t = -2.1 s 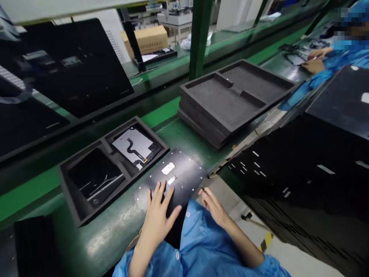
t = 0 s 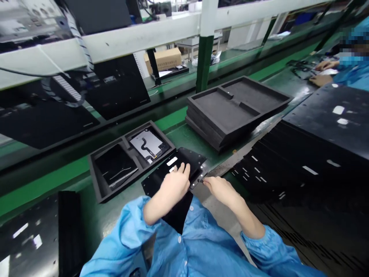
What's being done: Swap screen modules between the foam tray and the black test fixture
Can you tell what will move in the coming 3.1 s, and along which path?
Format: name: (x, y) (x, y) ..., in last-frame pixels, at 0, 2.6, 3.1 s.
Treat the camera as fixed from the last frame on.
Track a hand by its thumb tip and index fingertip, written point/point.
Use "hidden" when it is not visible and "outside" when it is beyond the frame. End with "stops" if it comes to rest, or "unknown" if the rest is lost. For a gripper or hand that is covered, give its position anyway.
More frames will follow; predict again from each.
thin black pry tool: (201, 180) hidden (191, 148)
right hand: (206, 182)/(205, 187) (111, 153)/(118, 150) (186, 151)/(193, 150)

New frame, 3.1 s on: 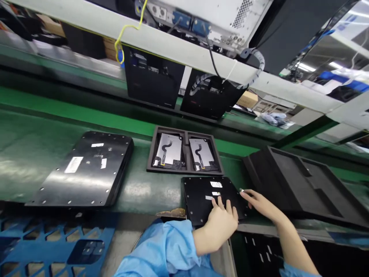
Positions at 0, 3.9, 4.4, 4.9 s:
black test fixture with white labels: (212, 199) outside outside outside
thin black pry tool: (242, 191) (132, 234) (134, 233) (138, 235)
left hand: (232, 214)/(234, 205) outside unknown
right hand: (239, 191)/(239, 192) (117, 256)/(124, 237) (119, 254)/(126, 237) (123, 254)/(129, 238)

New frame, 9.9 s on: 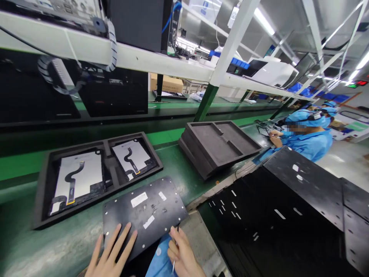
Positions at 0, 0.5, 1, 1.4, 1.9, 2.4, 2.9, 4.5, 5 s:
black test fixture with white labels: (144, 215) (147, 210) (153, 203) (153, 204) (153, 202) (155, 198) (145, 204) (145, 210) (150, 209)
dark two-slot foam tray: (225, 141) (225, 141) (225, 141) (225, 141) (225, 141) (225, 141) (225, 141) (211, 132) (120, 140)
thin black pry tool: (176, 245) (184, 230) (177, 223) (177, 222) (178, 215) (182, 214) (185, 213) (193, 138) (174, 156)
left hand: (133, 254)/(140, 229) (147, 243)/(149, 212) (162, 224)/(155, 198) (163, 187)/(155, 175) (161, 186)/(155, 174) (158, 220)/(165, 200) (147, 179)/(153, 178) (149, 178)/(153, 176) (155, 186)/(157, 187)
right hand: (173, 229)/(175, 236) (186, 231)/(179, 235) (179, 226)/(173, 223) (180, 222)/(172, 221) (180, 218)/(174, 216) (183, 215)/(179, 216) (177, 213)/(178, 210) (191, 145)/(201, 144) (44, 155)/(68, 159)

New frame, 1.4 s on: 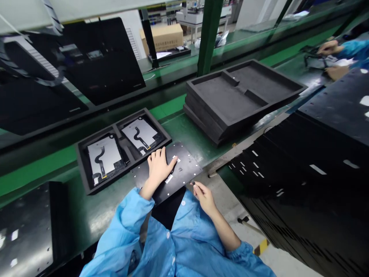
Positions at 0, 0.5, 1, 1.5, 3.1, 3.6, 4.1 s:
black test fixture with white labels: (168, 172) (168, 170) (169, 167) (159, 172) (156, 177) (161, 176) hidden
dark two-slot foam tray: (245, 91) (245, 91) (245, 91) (245, 91) (219, 80) (111, 118) (91, 144)
thin black pry tool: (193, 184) (193, 179) (196, 177) (197, 177) (194, 96) (167, 122) (115, 170)
left hand: (174, 157)/(165, 147) (173, 156)/(166, 146) (174, 183)/(179, 168) (150, 151)/(156, 149) (150, 150)/(156, 148) (159, 156)/(162, 157) unknown
right hand: (195, 184)/(189, 184) (195, 181)/(190, 180) (197, 179)/(194, 179) (189, 178)/(191, 175) (193, 106)/(205, 101) (61, 144)/(79, 144) (105, 179)/(114, 173)

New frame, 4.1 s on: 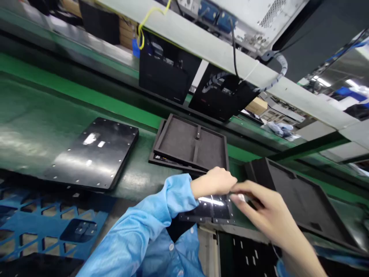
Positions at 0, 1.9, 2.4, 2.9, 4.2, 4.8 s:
black test fixture with white labels: hidden (209, 201) (209, 203) hidden (215, 206) (211, 205)
screen module with flex cable: hidden (227, 138) (197, 140) (179, 139) stops
thin black pry tool: (245, 200) hidden hidden hidden (260, 227) (251, 225)
right hand: (229, 196)/(225, 192) (232, 134)/(239, 139) (200, 128)/(205, 123) (205, 138)/(204, 131) (249, 222)/(242, 210) (244, 222)/(239, 211)

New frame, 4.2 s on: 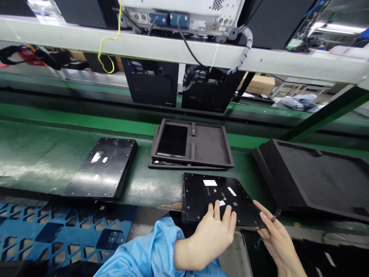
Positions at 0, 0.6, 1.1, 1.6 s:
thin black pry tool: (275, 217) (264, 216) (265, 220) (262, 223)
left hand: (229, 226)/(234, 211) (224, 226)/(228, 213) (224, 231)/(229, 218) (222, 222)/(227, 211)
right hand: (258, 213)/(253, 201) (254, 213)/(250, 203) (253, 217)/(251, 207) (252, 217)/(250, 208)

